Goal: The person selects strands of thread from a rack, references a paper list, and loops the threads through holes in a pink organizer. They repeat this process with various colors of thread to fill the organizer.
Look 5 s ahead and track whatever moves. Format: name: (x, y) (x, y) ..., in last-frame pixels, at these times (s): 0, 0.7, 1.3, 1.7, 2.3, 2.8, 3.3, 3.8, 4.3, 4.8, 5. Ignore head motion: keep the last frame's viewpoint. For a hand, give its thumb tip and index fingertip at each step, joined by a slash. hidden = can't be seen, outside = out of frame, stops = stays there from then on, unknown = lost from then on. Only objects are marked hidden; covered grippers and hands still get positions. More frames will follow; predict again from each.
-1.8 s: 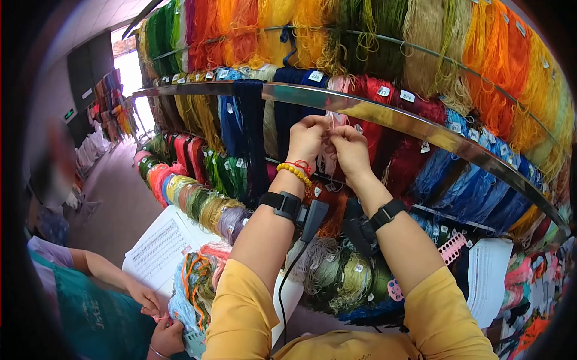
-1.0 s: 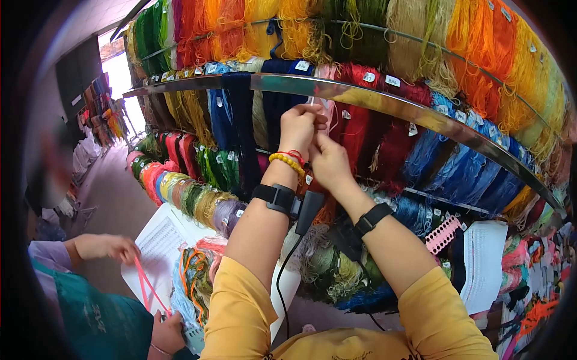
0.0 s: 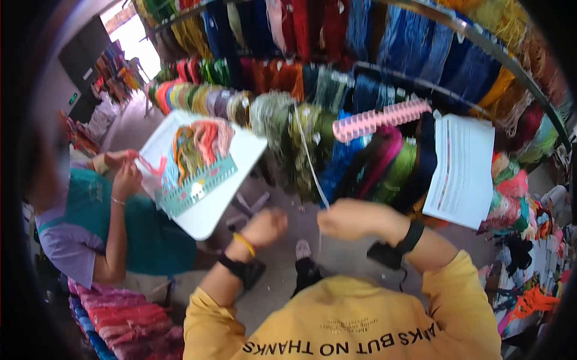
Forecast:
pink perforated thread organizer: (381, 120) (381, 120) (381, 120) (381, 120) (379, 116) (378, 116) (377, 117) (379, 116) (379, 119) (396, 114) (398, 114)
pale pink thread strand: (313, 171) (320, 214) (335, 220) (339, 153) (340, 129) (338, 138) (320, 132) (327, 138) (287, 199) (341, 160) hidden
left hand: (288, 232)/(286, 229) (273, 187)/(280, 198) (352, 190)/(348, 186) (333, 152)/(333, 157) (332, 128)/(337, 127) (331, 135)/(335, 137) (302, 130)/(313, 130) (315, 145)/(327, 147) (238, 237)/(239, 240) (334, 160)/(336, 162) (343, 142)/(346, 146)
right hand: (323, 233)/(328, 229) (374, 252)/(375, 254) (341, 206)/(333, 171) (349, 151)/(349, 147) (346, 123)/(347, 122) (346, 130)/(346, 128) (351, 131)/(352, 130) (353, 136)/(344, 114) (354, 144)/(344, 124) (375, 179)/(371, 152) (415, 202)/(416, 180)

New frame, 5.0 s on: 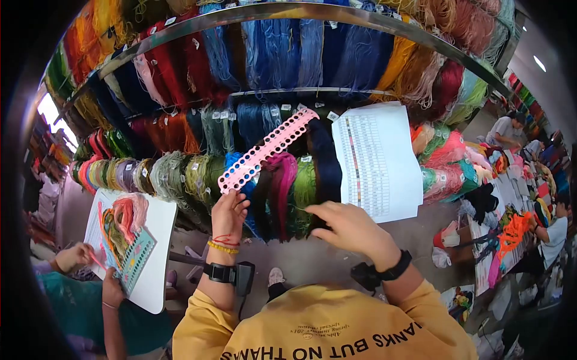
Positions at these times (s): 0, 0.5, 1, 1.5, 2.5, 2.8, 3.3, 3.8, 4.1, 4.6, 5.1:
pink perforated thread organizer: (268, 148) (272, 145) (215, 183) (265, 157) (178, 206) (109, 216) (127, 246) (122, 266) (65, 173) (174, 166) (165, 161)
pale pink thread strand: hidden hidden hidden hidden (188, 182) hidden hidden hidden (71, 260) hidden hidden
left hand: (231, 191)/(237, 192) (228, 187)/(231, 186) (147, 165)/(154, 156) (246, 117)/(250, 122) (154, 217)/(154, 215) (103, 243)/(105, 236) (124, 275)/(129, 275) (129, 285)/(131, 280) (125, 247)/(125, 232) (169, 225)/(174, 220) (119, 182)/(122, 178)
right hand: (317, 232)/(311, 209) (356, 233)/(353, 216) (335, 197)/(331, 182) (274, 192)/(271, 188) (227, 205)/(217, 177) (161, 195)/(135, 177) (148, 213)/(133, 212) (133, 228)/(117, 226) (103, 136)/(94, 111) (204, 156)/(192, 142) (113, 113)/(115, 109)

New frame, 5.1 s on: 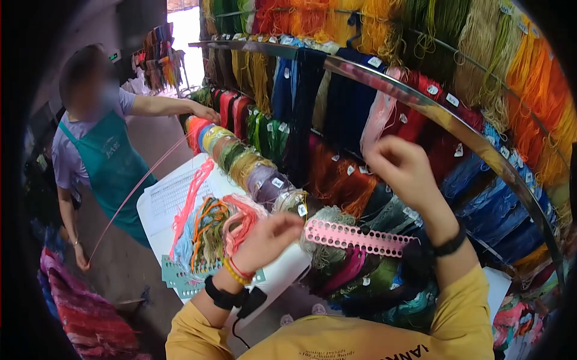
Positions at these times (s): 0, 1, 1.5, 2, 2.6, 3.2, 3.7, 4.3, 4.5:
navy thread strand: hidden (325, 85) (334, 83) (337, 74) (409, 115) hidden hidden (307, 234) (306, 236)
left hand: (299, 230)/(301, 223) (323, 70)/(324, 73) (327, 73)/(328, 76) (323, 78)/(322, 85) (323, 81)/(323, 87) (323, 90)/(320, 93) (308, 176)/(304, 164) (307, 238)/(310, 235) (308, 239)/(310, 235)
right hand: (370, 162)/(369, 154) (330, 83)/(326, 87) (338, 85)/(336, 86) (345, 83)/(341, 87) (501, 181)/(492, 170) unknown

